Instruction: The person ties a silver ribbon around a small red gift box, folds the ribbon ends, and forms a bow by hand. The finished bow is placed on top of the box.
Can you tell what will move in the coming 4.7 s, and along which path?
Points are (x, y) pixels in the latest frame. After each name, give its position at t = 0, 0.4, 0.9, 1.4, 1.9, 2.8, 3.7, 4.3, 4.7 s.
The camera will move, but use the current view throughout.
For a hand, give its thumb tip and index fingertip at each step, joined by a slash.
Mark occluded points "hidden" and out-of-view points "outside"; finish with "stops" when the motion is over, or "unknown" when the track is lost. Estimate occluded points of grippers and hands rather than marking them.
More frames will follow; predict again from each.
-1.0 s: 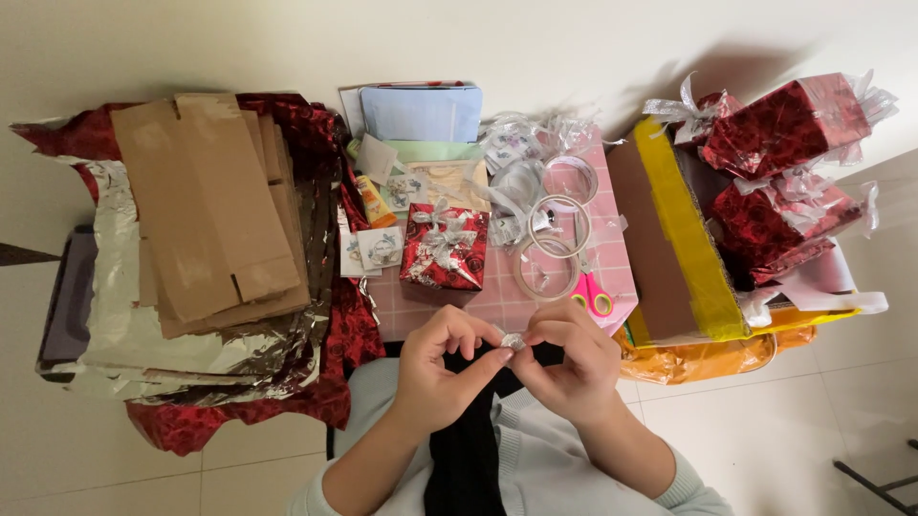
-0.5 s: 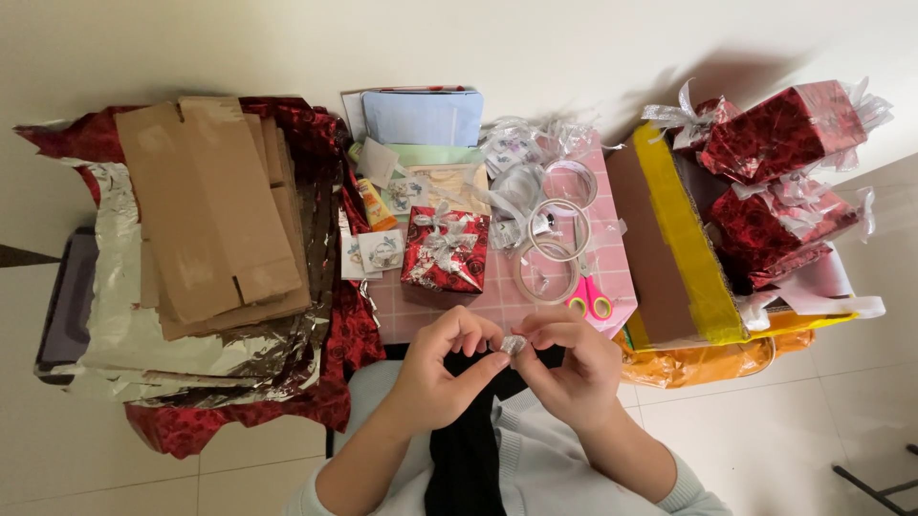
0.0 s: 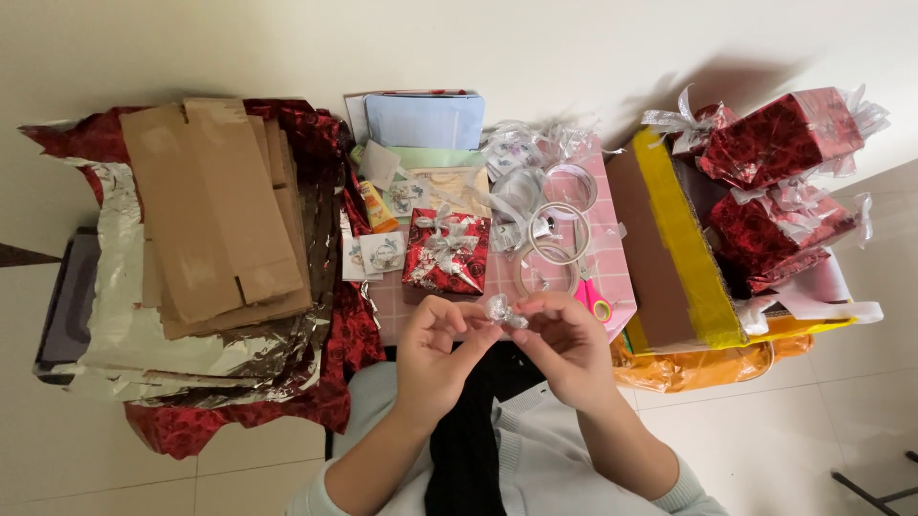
small silver ribbon bow: (503, 312) (500, 318) (496, 322) (462, 308) (453, 244) (441, 225) stops
left hand: (503, 329)/(461, 335) (504, 334)/(467, 318) (507, 341)/(475, 302) (466, 317)/(438, 292) (433, 241)/(434, 228) (413, 228)/(425, 217) (416, 205)/(417, 183) (418, 205)/(431, 200) (433, 219)/(431, 204)
right hand: (508, 332)/(515, 305) (526, 319)/(512, 316) (497, 333)/(501, 323) (480, 305)/(469, 310) (477, 252)/(476, 247) (459, 232)/(459, 225) (462, 227)/(469, 222) (476, 236)/(454, 238) (454, 235)/(452, 228)

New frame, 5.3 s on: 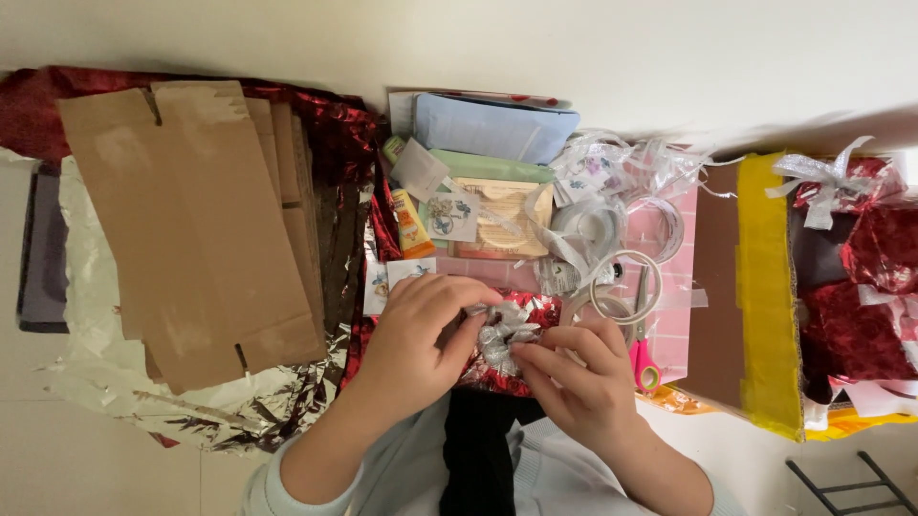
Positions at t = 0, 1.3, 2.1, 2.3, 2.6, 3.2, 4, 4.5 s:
small silver ribbon bow: (502, 335) (505, 346) (509, 353) (510, 350) (505, 347) (495, 324) (499, 325) (511, 335)
left hand: (478, 315)/(497, 302) (487, 346)/(488, 320) (489, 344)/(490, 326) (489, 350)/(497, 335) (485, 343)/(504, 323) (475, 328)/(490, 309) (496, 336)/(492, 298) (496, 342)/(498, 306)
right hand: (519, 354)/(518, 348) (519, 359)/(513, 359) (534, 370)/(524, 384) (531, 364)/(522, 372) (515, 357)/(514, 365) (503, 339)/(505, 342) (521, 353)/(554, 326) (526, 350)/(540, 339)

